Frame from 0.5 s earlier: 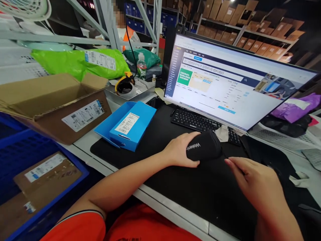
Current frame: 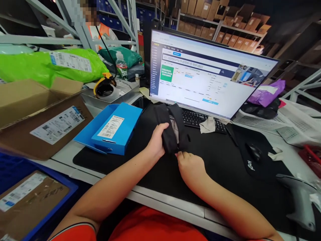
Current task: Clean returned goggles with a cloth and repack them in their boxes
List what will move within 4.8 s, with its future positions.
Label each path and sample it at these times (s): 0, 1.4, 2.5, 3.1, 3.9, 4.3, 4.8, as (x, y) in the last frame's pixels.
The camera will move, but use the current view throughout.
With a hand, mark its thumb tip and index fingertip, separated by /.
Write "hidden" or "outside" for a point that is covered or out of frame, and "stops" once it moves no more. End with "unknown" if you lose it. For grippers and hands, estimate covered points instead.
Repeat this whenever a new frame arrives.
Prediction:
black zippered goggle case: (171, 129) (187, 140) (188, 141) (189, 140) (193, 140) (185, 136) (185, 136)
grey cloth pouch with blue cord: hidden (228, 135) (223, 145) stops
goggles in white sleeve: hidden (187, 138) (188, 139) (191, 138) (259, 124) (210, 132) (210, 172)
left hand: (167, 123)/(170, 123) (189, 149)/(185, 137) (194, 155)/(188, 140) (194, 155)/(188, 140) (194, 154)/(190, 148) (192, 154)/(192, 157) (187, 140)/(195, 144)
right hand: (178, 157)/(177, 159) (229, 132)/(228, 130) (201, 143)/(202, 142) (198, 146)/(203, 134) (250, 128)/(252, 126) (214, 136)/(217, 125) (203, 155)/(206, 141)

